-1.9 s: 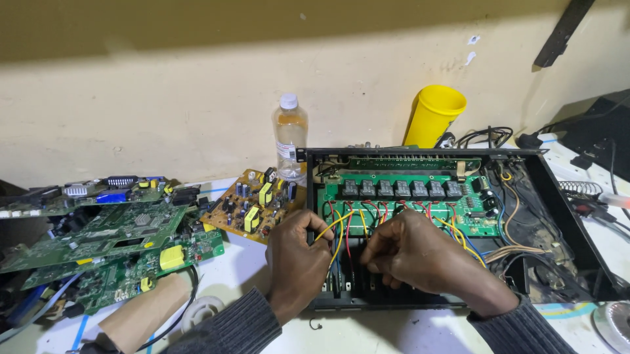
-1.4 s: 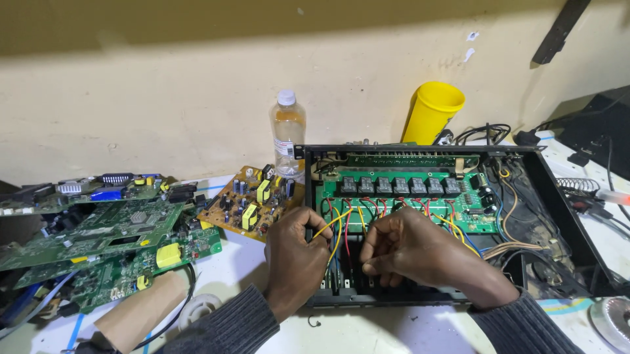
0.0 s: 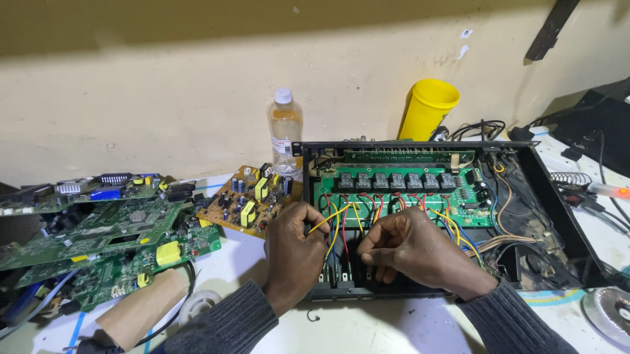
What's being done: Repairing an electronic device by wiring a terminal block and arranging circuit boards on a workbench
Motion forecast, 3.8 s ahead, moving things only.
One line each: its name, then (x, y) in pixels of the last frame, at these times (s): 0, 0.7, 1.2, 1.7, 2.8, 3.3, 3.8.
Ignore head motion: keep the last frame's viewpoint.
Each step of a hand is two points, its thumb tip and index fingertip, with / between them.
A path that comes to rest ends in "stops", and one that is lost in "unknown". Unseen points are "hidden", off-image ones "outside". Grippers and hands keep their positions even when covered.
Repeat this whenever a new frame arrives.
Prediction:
yellow wire: (327, 219) (329, 217) (327, 220) (337, 209) (334, 213) stops
left hand: (314, 236)/(324, 234) (312, 236)/(324, 233) (316, 237)/(324, 234) (352, 239)/(353, 256) (345, 234)/(343, 248) (346, 234)/(344, 245) (349, 236)/(346, 243)
right hand: (359, 257)/(363, 261) (358, 265)/(363, 268) (366, 257)/(357, 256) (358, 253)/(349, 254) (342, 268)/(366, 282) (343, 265)/(361, 281) (343, 253)/(351, 268)

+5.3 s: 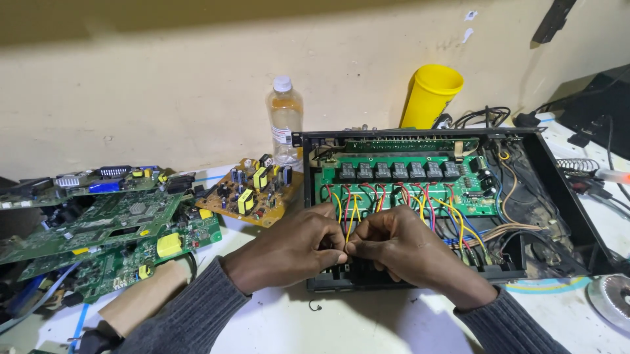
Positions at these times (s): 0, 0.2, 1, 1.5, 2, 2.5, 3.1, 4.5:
yellow wire: (339, 205) (339, 205) (339, 205) (339, 205) (339, 205) (333, 226) (331, 235) (332, 222)
left hand: (342, 260)/(336, 261) (341, 257)/(338, 264) (339, 255)/(336, 262) (339, 300)/(328, 273) (338, 303)/(320, 269) (339, 237)/(345, 226) (344, 232)/(348, 220) (333, 215)/(342, 206)
right hand: (344, 244)/(359, 257) (345, 245)/(355, 255) (351, 245)/(354, 256) (345, 249)/(355, 259) (345, 257)/(358, 261) (347, 243)/(350, 246) (324, 252)/(347, 266) (324, 265)/(321, 263)

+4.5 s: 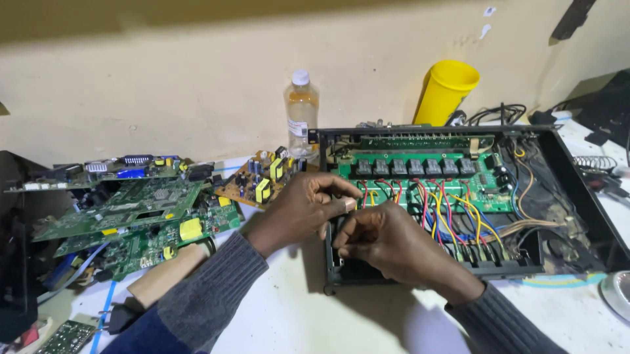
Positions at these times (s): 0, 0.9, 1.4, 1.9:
yellow wire: (349, 210) (348, 215) (352, 207) (353, 224)
left hand: (350, 204)/(358, 197) (349, 207)/(357, 198) (335, 200)/(362, 194) (330, 208)/(362, 198)
right hand: (340, 253)/(337, 251) (345, 253)/(340, 252) (343, 259)/(343, 256) (354, 273)/(343, 251)

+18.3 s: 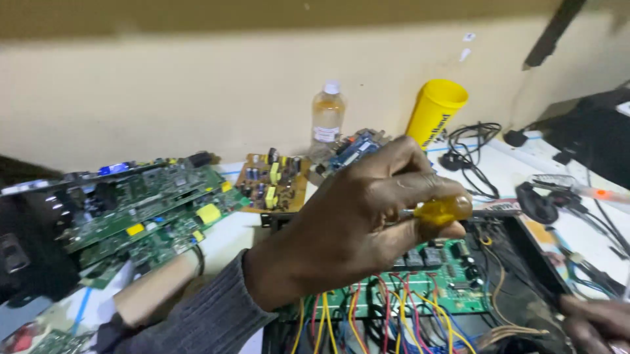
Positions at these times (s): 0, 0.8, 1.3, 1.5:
black open device chassis with green relay board: (433, 300) (407, 279) stops
yellow-handled screwdriver: (435, 210) outside outside outside
left hand: (451, 238)/(468, 193) (482, 324)/(522, 308) (524, 298)/(541, 295) (580, 329)/(560, 325)
right hand: (577, 328)/(562, 298) outside outside outside

